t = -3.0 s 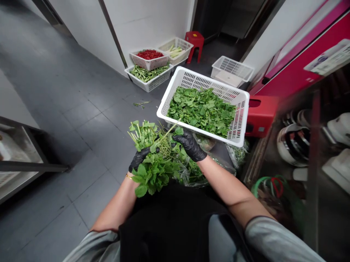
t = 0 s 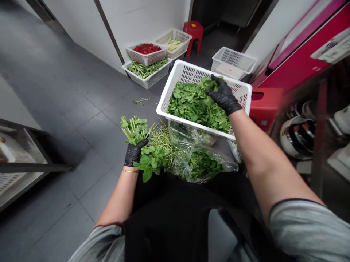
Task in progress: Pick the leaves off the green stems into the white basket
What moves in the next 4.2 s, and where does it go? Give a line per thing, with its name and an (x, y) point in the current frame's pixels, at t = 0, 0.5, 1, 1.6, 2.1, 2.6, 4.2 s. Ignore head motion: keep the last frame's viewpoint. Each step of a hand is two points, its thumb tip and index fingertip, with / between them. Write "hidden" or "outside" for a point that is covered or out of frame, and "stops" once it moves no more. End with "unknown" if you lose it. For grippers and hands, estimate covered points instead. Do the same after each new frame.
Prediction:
bunch of leafy green stems: (144, 147) (155, 153) (157, 158) (146, 160) (158, 158) (157, 163) (153, 161)
left hand: (150, 140)/(146, 133) (159, 144)/(160, 141) (159, 148)/(158, 147) (137, 149)/(145, 137) (164, 151)/(162, 142) (162, 156)/(160, 150) (156, 150)/(159, 149)
right hand: (206, 92)/(210, 85) (163, 134)/(162, 130) (158, 142)/(158, 140) (188, 121)/(188, 125) (182, 123)/(182, 126) (167, 150)/(164, 142) (169, 150)/(171, 153)

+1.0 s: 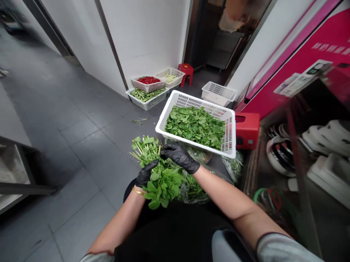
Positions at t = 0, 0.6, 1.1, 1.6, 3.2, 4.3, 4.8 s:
bunch of leafy green stems: (157, 171) (147, 173) (158, 171) (157, 175) (153, 173) (144, 165) (144, 164)
left hand: (159, 162)/(158, 161) (140, 161)/(147, 152) (164, 163)/(162, 156) (162, 168)/(160, 164) (157, 163)/(159, 162) (150, 159)/(146, 152) (150, 159)/(147, 152)
right hand: (159, 155)/(158, 154) (185, 138)/(185, 142) (180, 139)/(180, 142) (167, 162)/(164, 155) (168, 164)/(170, 168) (151, 165)/(156, 168) unknown

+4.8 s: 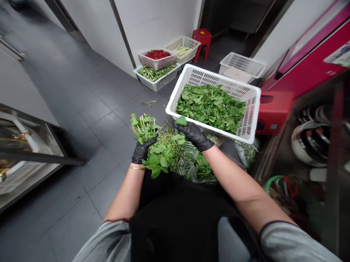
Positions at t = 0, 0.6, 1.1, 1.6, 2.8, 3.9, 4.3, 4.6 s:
bunch of leafy green stems: (153, 145) (171, 147) (177, 148) (169, 145) (158, 151) (157, 149) (160, 146) (159, 146)
left hand: (159, 140)/(156, 133) (176, 141)/(175, 136) (183, 147)/(178, 140) (174, 139)/(173, 132) (164, 144)/(162, 140) (165, 143)/(162, 139) (168, 142)/(163, 131) (166, 143)/(166, 132)

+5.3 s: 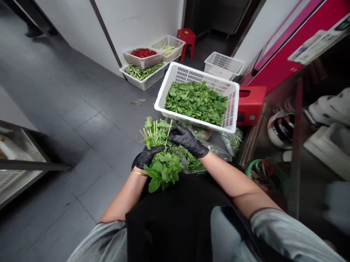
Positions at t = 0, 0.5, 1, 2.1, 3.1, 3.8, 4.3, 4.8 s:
bunch of leafy green stems: (159, 155) (157, 158) (160, 148) (162, 149) (147, 135) (149, 150) (124, 147) (139, 148)
left hand: (166, 148)/(167, 141) (166, 153)/(167, 143) (168, 148)/(163, 140) (168, 146)/(168, 143) (153, 130)/(148, 125) (153, 142)/(156, 139) (133, 140)/(133, 134) unknown
right hand: (166, 139)/(167, 136) (172, 147)/(172, 145) (173, 137)/(177, 141) (163, 151)/(162, 147) (217, 93)/(216, 92) (156, 130)/(156, 127) (169, 135)/(168, 133) (165, 135)/(166, 138)

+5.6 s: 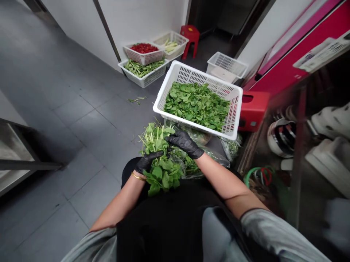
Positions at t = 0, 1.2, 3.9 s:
bunch of leafy green stems: (159, 159) (165, 166) (159, 157)
left hand: (165, 155)/(168, 153) (169, 158)/(169, 152) (166, 151)/(163, 142)
right hand: (164, 139)/(166, 141) (174, 156)/(178, 158) (171, 161)/(169, 161)

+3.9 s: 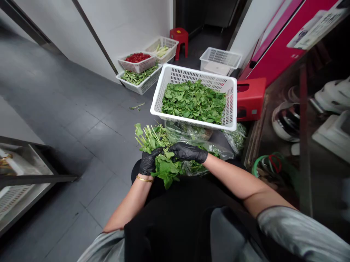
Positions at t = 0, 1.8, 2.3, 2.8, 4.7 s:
bunch of leafy green stems: (159, 155) (148, 169) (150, 161) (149, 161) (158, 159)
left hand: (164, 148)/(161, 141) (151, 151)/(153, 152) (153, 149)/(154, 153) (151, 152)/(151, 161) (164, 154)/(164, 148)
right hand: (170, 157)/(169, 158) (159, 151)/(159, 146) (185, 122)/(181, 131) (186, 118)/(184, 121) (172, 141)/(171, 140)

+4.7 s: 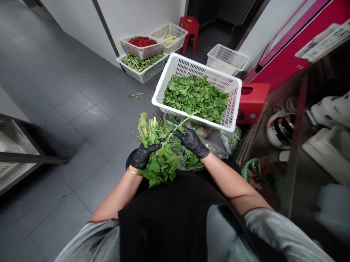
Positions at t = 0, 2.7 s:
bunch of leafy green stems: (156, 151) (144, 138)
left hand: (163, 146)/(163, 140) (150, 127)/(150, 126)
right hand: (172, 134)/(170, 133) (211, 76)/(218, 67)

